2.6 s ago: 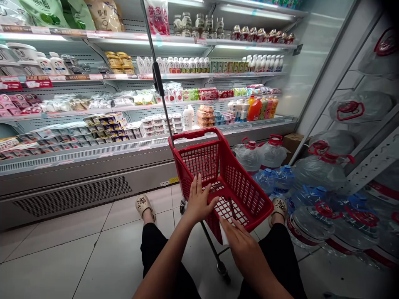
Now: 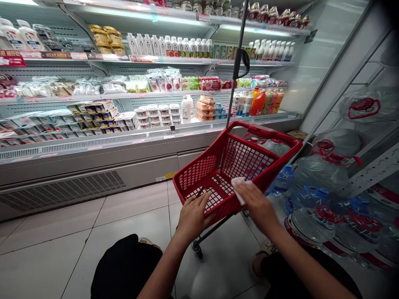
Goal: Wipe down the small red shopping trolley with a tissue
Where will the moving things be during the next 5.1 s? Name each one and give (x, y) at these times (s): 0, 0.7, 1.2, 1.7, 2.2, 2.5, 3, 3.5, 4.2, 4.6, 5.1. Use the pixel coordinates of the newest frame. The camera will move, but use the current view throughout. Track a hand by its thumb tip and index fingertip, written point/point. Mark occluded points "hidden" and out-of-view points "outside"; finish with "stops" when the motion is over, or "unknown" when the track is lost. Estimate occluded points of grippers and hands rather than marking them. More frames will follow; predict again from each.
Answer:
small red shopping trolley: (229, 173) (228, 174) (227, 171) (229, 170) (231, 173) (232, 173) (227, 172) (222, 168) (214, 168) stops
white tissue: (239, 187) (223, 197) (244, 177) (262, 167) (271, 169) (270, 170) (268, 169) (246, 168) (229, 177) (223, 193) (238, 189)
left hand: (213, 213)/(211, 192) (209, 215)/(207, 186) (202, 204)/(204, 183) (210, 197)/(214, 186) (207, 197)/(207, 187) (207, 198)/(208, 188) (208, 198)/(206, 189) (205, 202)/(210, 189) (209, 211)/(209, 196) (215, 204)/(215, 196) (205, 196)/(205, 197)
right hand: (251, 199)/(235, 184) (232, 212)/(216, 198) (252, 188)/(237, 174) (271, 177)/(255, 166) (281, 183)/(266, 169) (277, 187)/(265, 169) (273, 185)/(262, 166) (256, 181)/(243, 167) (240, 189)/(225, 176) (228, 210)/(215, 197) (240, 204)/(233, 187)

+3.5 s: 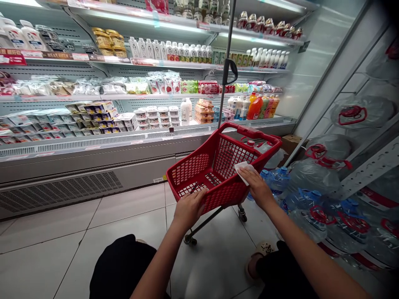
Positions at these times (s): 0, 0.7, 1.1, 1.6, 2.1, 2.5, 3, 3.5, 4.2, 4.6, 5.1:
small red shopping trolley: (219, 169) (211, 169) (210, 168) (212, 167) (212, 168) (209, 167) (207, 167) (203, 166) (204, 171) (207, 175) (213, 176)
white tissue: (242, 170) (226, 178) (220, 193) (234, 190) (235, 193) (238, 192) (248, 186) (234, 196) (240, 188) (239, 185) (234, 183)
left hand: (203, 203)/(207, 190) (206, 212)/(206, 197) (211, 205)/(212, 196) (203, 197)/(202, 197) (214, 203)/(215, 196) (214, 202)/(214, 195) (218, 207)/(222, 197) (223, 199)/(221, 184) (206, 190)/(215, 176) (204, 190)/(210, 178) (206, 185)/(206, 175)
right hand: (252, 183)/(239, 169) (236, 190)/(221, 177) (224, 210)/(212, 197) (236, 204)/(229, 188) (239, 210)/(231, 194) (237, 208)/(232, 192) (251, 200)/(243, 185) (236, 214)/(229, 196) (243, 202)/(236, 185) (240, 198)/(233, 182) (237, 195)/(230, 180)

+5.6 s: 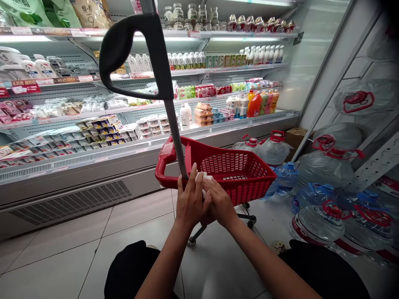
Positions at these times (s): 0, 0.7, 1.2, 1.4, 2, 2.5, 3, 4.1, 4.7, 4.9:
white tissue: (204, 180) (215, 181) (248, 186) (228, 189) (255, 194) (214, 193) (229, 192) (223, 196) (228, 194) (234, 195)
left hand: (207, 190)/(204, 173) (209, 192)/(211, 177) (202, 194)/(205, 180) (201, 194)/(204, 181) (202, 196)/(206, 182) (205, 194)/(208, 182) (206, 197)/(207, 181) (204, 199)/(212, 181) (218, 199)/(221, 180) (215, 199)/(221, 180)
right hand: (206, 195)/(197, 180) (218, 192)/(209, 177) (248, 192)/(243, 184) (227, 191)/(222, 187) (257, 200)/(250, 191) (218, 199)/(210, 185) (239, 204)/(228, 186) (233, 202)/(218, 186) (237, 200)/(225, 183) (243, 200)/(230, 185)

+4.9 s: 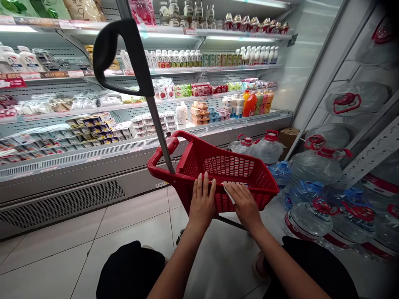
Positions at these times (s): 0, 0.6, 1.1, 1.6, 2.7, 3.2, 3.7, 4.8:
small red shopping trolley: (213, 176) (213, 173) (208, 174) (204, 175) (203, 174) (205, 178) (211, 182) (218, 181)
white tissue: (229, 194) (239, 197) (260, 203) (226, 205) (232, 204) (221, 217) (255, 210) (228, 220)
left hand: (210, 198)/(216, 179) (215, 198)/(222, 179) (205, 195)/(212, 175) (211, 199)/(212, 181) (212, 196)/(200, 182) (199, 198)/(198, 187) (200, 207)/(204, 193) (220, 212)/(217, 195)
right hand: (238, 199)/(225, 184) (247, 204)/(238, 185) (269, 217)/(255, 198) (235, 213)/(221, 195) (247, 211)/(228, 198) (240, 226)/(219, 211) (272, 217)/(260, 198) (237, 236)/(220, 227)

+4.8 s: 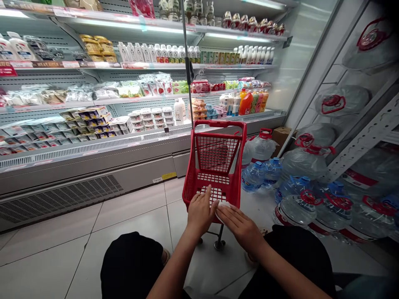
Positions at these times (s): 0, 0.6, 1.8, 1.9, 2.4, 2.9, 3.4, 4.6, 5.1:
white tissue: (224, 206) (217, 195) (232, 173) (221, 181) (245, 163) (254, 160) (246, 165) (242, 166) (239, 164)
left hand: (217, 200)/(214, 185) (219, 208)/(207, 184) (198, 203)/(203, 190) (204, 201)/(210, 190) (207, 197)/(206, 199) (220, 196)/(218, 193) (220, 196)/(217, 196) (214, 199)/(227, 182) (211, 201)/(223, 183)
right hand: (231, 220)/(217, 211) (219, 208)/(207, 200) (240, 185)/(228, 175) (229, 194)/(217, 184) (255, 174)/(242, 164) (267, 172)/(251, 161) (261, 177)/(245, 167) (254, 180)/(240, 170) (248, 177)/(235, 166)

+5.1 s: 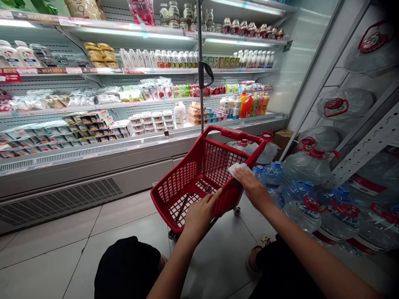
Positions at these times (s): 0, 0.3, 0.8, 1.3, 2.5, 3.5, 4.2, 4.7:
small red shopping trolley: (207, 180) (207, 178) (209, 178) (211, 178) (206, 179) (201, 176) (201, 174) (206, 173)
white tissue: (238, 169) (231, 175) (223, 183) (231, 175) (228, 178) (219, 182) (221, 197) (219, 208)
left hand: (208, 209)/(221, 189) (205, 207)/(220, 190) (205, 212)/(217, 193) (206, 211)/(219, 192) (207, 228)/(204, 210) (203, 220)/(206, 212) (193, 211)/(199, 204) (206, 212)/(205, 198)
right hand: (247, 184)/(233, 172) (243, 187)/(230, 179) (235, 196)/(221, 185) (243, 189)/(230, 177) (240, 189)/(227, 179) (233, 195)/(217, 184) (238, 213)/(220, 202) (231, 223)/(214, 213)

